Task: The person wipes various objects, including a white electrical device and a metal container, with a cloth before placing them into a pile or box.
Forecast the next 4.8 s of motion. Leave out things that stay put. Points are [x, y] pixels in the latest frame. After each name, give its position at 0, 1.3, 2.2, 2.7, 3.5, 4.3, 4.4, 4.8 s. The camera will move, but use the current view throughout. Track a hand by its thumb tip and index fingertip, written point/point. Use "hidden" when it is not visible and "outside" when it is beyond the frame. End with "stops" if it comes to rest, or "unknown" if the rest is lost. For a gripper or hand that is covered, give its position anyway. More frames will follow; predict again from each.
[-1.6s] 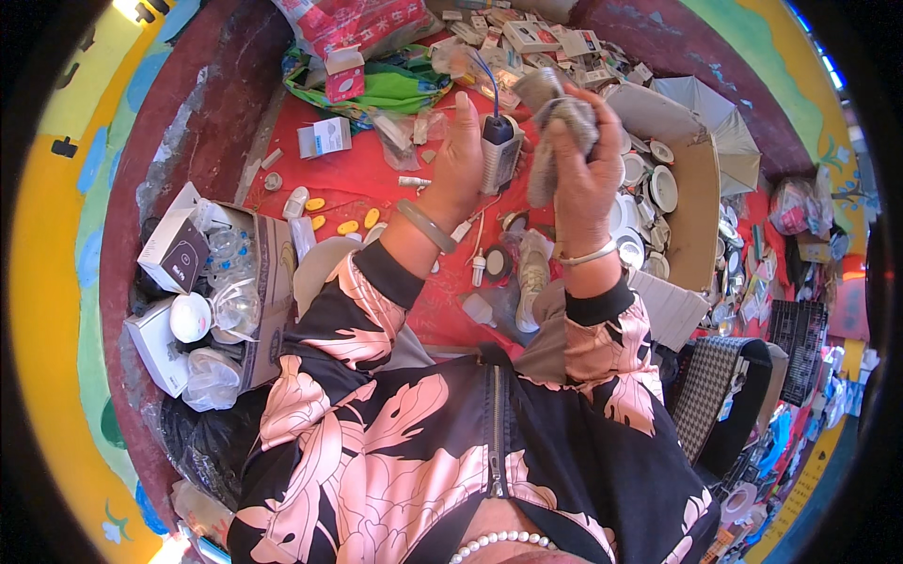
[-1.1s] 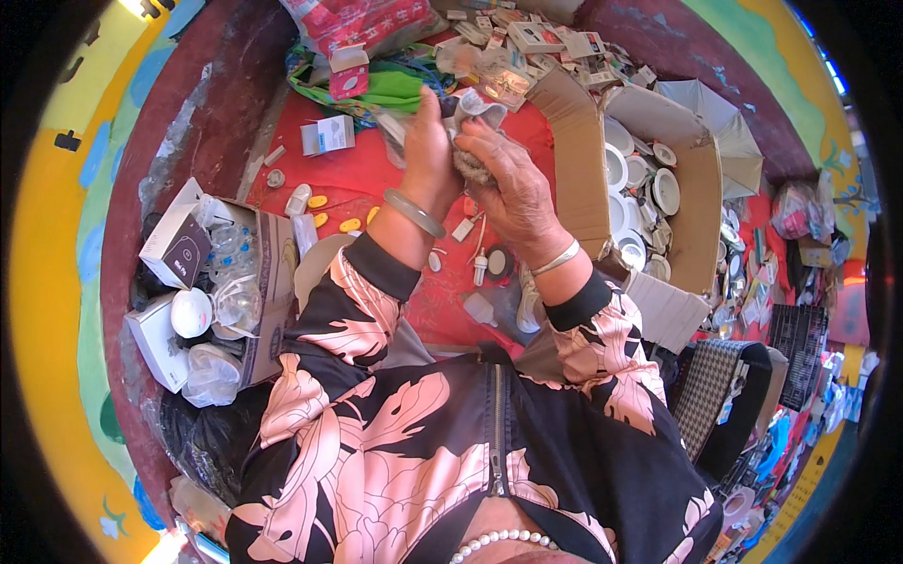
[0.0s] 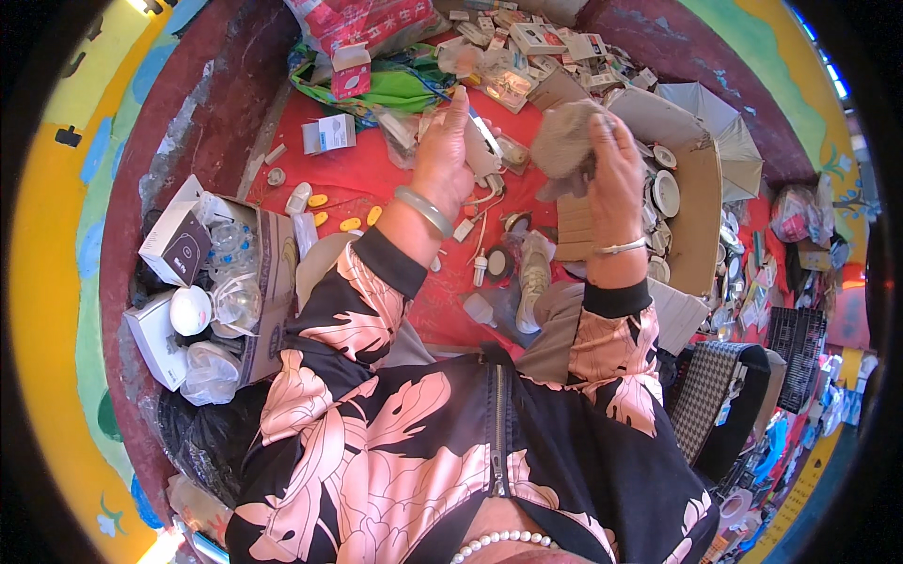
grey cleaning cloth: [564, 141] [553, 117] [484, 142] [509, 131] [514, 167] [497, 194] [496, 190] [477, 189]
white LED driver with cable: [480, 147] [525, 149] [501, 119] [493, 146] [618, 114] [642, 216] [638, 212] hidden
left hand: [459, 92]/[472, 109] [494, 112]/[527, 120] [468, 105]/[487, 102] [468, 95]/[522, 103] [496, 93]/[523, 109] [505, 123]/[519, 140] [501, 124]/[513, 140] [475, 119]/[489, 133]
right hand: [593, 120]/[580, 107] [556, 118]/[552, 104] [490, 155]/[491, 123] [516, 146]/[516, 125] [640, 129]/[620, 120] [647, 227]/[652, 221] [643, 224]/[649, 218] [648, 226]/[647, 227]

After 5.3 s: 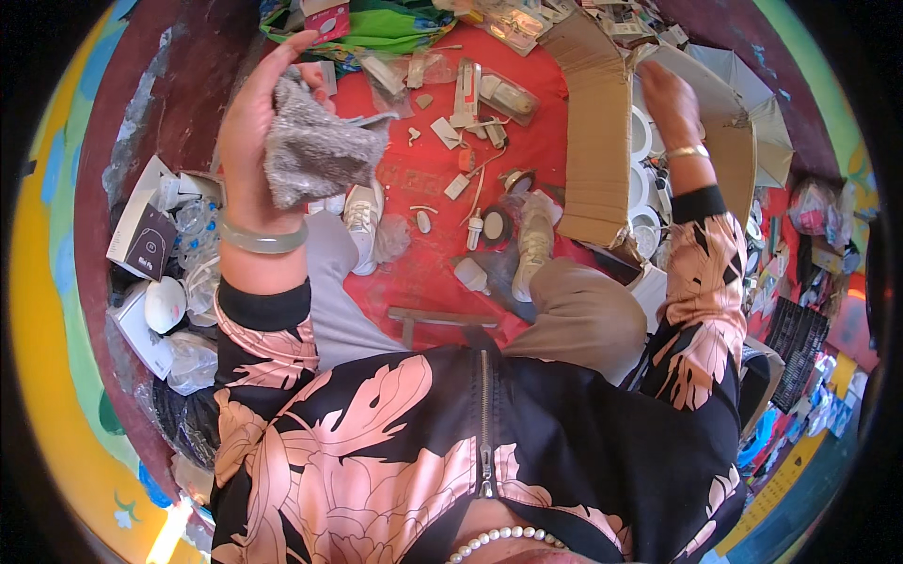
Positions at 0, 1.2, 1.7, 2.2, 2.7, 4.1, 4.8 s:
grey cleaning cloth: [322, 148] [323, 183] [326, 199] [357, 181] [376, 165] [342, 200] [333, 201]
white LED driver with cable: [495, 134] [468, 150] [484, 166] [502, 65] [387, 68] [336, 84] [319, 96]
round metal downlight: [518, 183] [518, 183] [518, 183] [518, 183] [518, 183] [518, 183] [448, 163]
left hand: [283, 54]/[316, 38] [300, 113]/[330, 101] [304, 132]/[323, 96] [342, 69]/[373, 69] [347, 38]/[391, 45] [302, 70]/[339, 83] [296, 78]/[327, 87]
right hand: [641, 77]/[641, 74] [458, 164]/[482, 156] [485, 166]/[489, 175] [535, 76]/[524, 85] [468, 70]/[447, 57] [528, 209]/[532, 207] [464, 174]/[467, 168]

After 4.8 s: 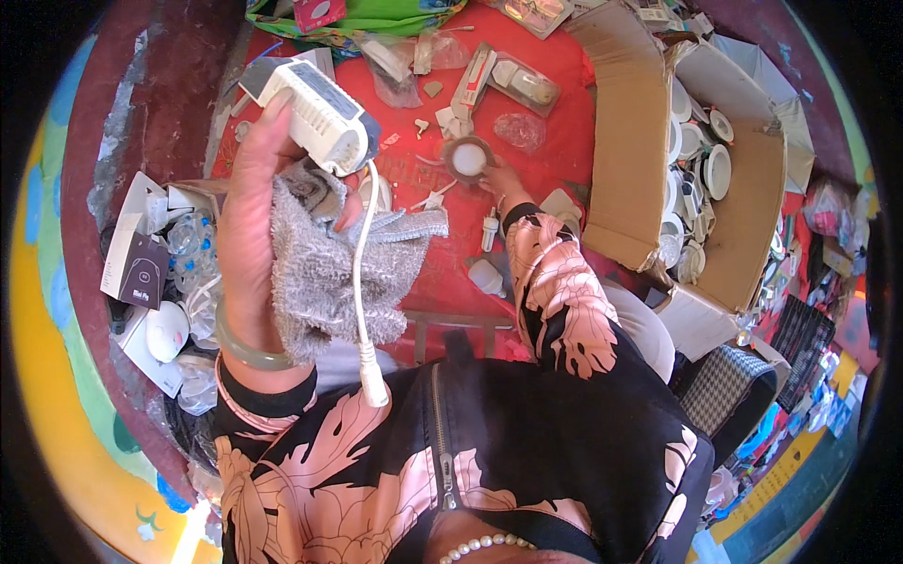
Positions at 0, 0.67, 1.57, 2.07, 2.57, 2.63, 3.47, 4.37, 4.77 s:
grey cleaning cloth: [341, 268] [347, 259] [281, 233] [407, 372] [322, 348] [336, 345] [536, 244] [641, 345] [779, 240]
white LED driver with cable: [316, 113] [334, 101] [225, 91] [426, 189] [340, 167] [348, 169] [547, 95] [489, 39] [629, 104]
round metal downlight: [467, 158] [486, 155] [486, 155] [486, 155] hidden hidden hidden hidden hidden
round grey-rimmed downlight: [513, 222] [514, 214] [519, 171] stops
white LED bulb: [487, 278] [487, 278] [472, 259] [378, 156] [314, 168] stops
left hand: [280, 96]/[327, 103] [290, 88]/[347, 85] [188, 97]/[237, 88] [418, 195]/[461, 227] [326, 170]/[380, 185] [337, 176]/[387, 192] [539, 80]/[558, 120] [507, 19]/[521, 23] [574, 67]/[658, 97]
right hand: [483, 166]/[485, 159] [512, 207]/[518, 194] [460, 258]/[470, 250] [376, 152]/[377, 153] [343, 171]/[348, 169] [357, 170]/[361, 167] [543, 276]/[548, 230] [713, 339]/[697, 304] [825, 293]/[830, 239]

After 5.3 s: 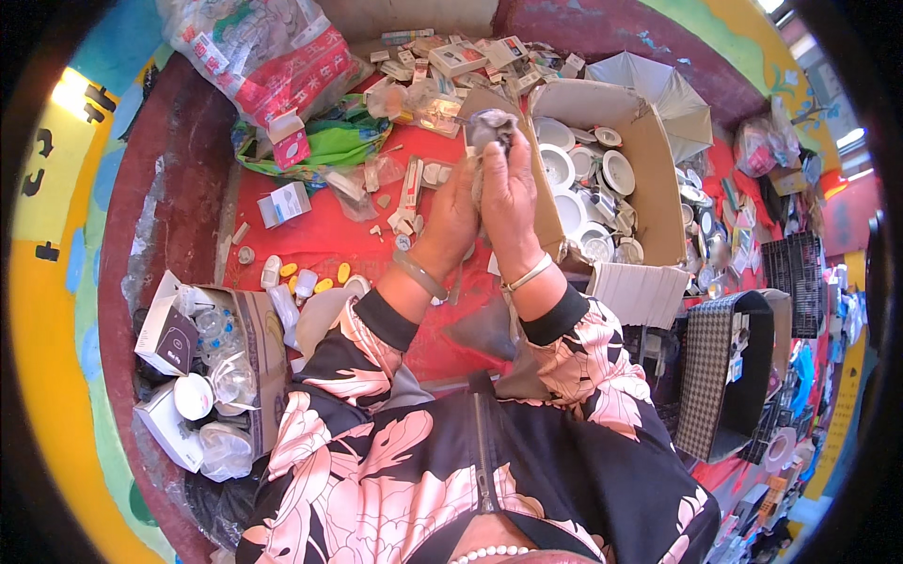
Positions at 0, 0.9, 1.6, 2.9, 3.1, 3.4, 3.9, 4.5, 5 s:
grey cleaning cloth: [491, 133] [485, 142] [536, 176] [489, 179] [468, 155] [470, 157] [468, 167] [474, 165] [484, 194]
white LED driver with cable: [471, 138] [463, 154] [463, 162] [440, 173] [449, 169] [451, 174] [440, 159] [461, 171] [446, 174]
left hand: [467, 161]/[493, 154] [467, 165]/[485, 144] [455, 166]/[466, 140] [433, 173]/[448, 162] [455, 183]/[457, 156] [462, 190]/[464, 159] [452, 174]/[445, 155] [468, 203]/[463, 165] [449, 180]/[448, 157]
right hand: [491, 146]/[503, 126] [487, 159]/[497, 136] [568, 139]/[539, 133] [508, 151]/[485, 140] [469, 161]/[470, 138] [476, 153]/[470, 149] [481, 150]/[468, 137] [486, 151]/[473, 150] [515, 150]/[480, 153]

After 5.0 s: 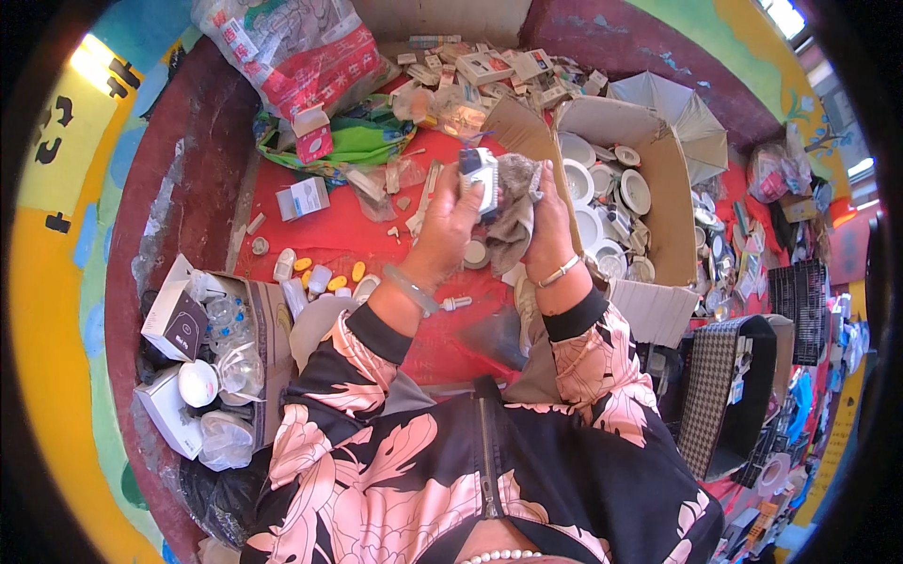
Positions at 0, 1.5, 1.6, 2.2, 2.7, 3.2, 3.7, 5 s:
grey cleaning cloth: [514, 204] [439, 185] [440, 184] [519, 174] [505, 178] [458, 188] [554, 203] [539, 230]
white LED driver with cable: [480, 182] [421, 150] [422, 149] [447, 164] [468, 180] [444, 184] [523, 175] [499, 186]
left hand: [482, 188]/[481, 165] [395, 153]/[438, 147] [401, 155]/[443, 149] [407, 152]/[436, 143] [442, 164]/[464, 159] [439, 168]/[458, 166] [452, 162]/[458, 180] [502, 211]/[501, 181]
right hand: [546, 163]/[512, 163] [447, 219]/[444, 181] [452, 215]/[450, 177] [548, 157]/[522, 142] [527, 160]/[509, 149] [461, 193]/[468, 164] [564, 151]/[550, 138] [530, 187]/[522, 173]

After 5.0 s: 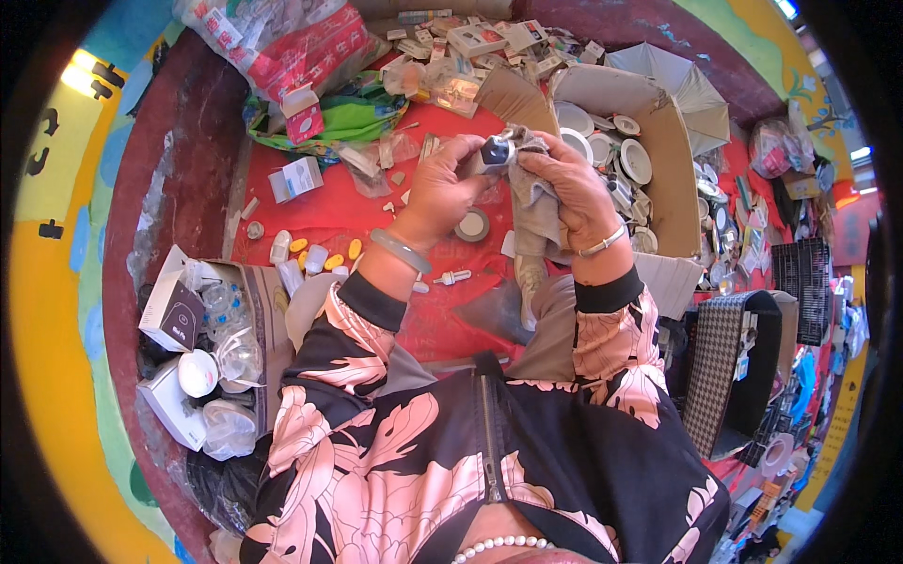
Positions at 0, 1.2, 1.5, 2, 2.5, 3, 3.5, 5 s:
grey cleaning cloth: [535, 197] [448, 145] [426, 169] [449, 149] [432, 165] [458, 200] [467, 147] [509, 159]
white LED driver with cable: [491, 154] [432, 128] [410, 140] [407, 142] [403, 143] [400, 144] [454, 176] [434, 160]
left hand: [496, 179]/[493, 148] [418, 125]/[448, 113] [382, 127]/[410, 124] [421, 129]/[446, 116] [400, 125]/[433, 118] [370, 115]/[409, 122] [432, 129]/[462, 122] [416, 128]/[440, 123]
right hand: [523, 153]/[515, 139] [456, 169]/[447, 139] [438, 206]/[414, 183] [454, 159]/[449, 122] [452, 181]/[427, 155] [476, 175]/[457, 157] [467, 155]/[464, 134] [520, 134]/[512, 119]

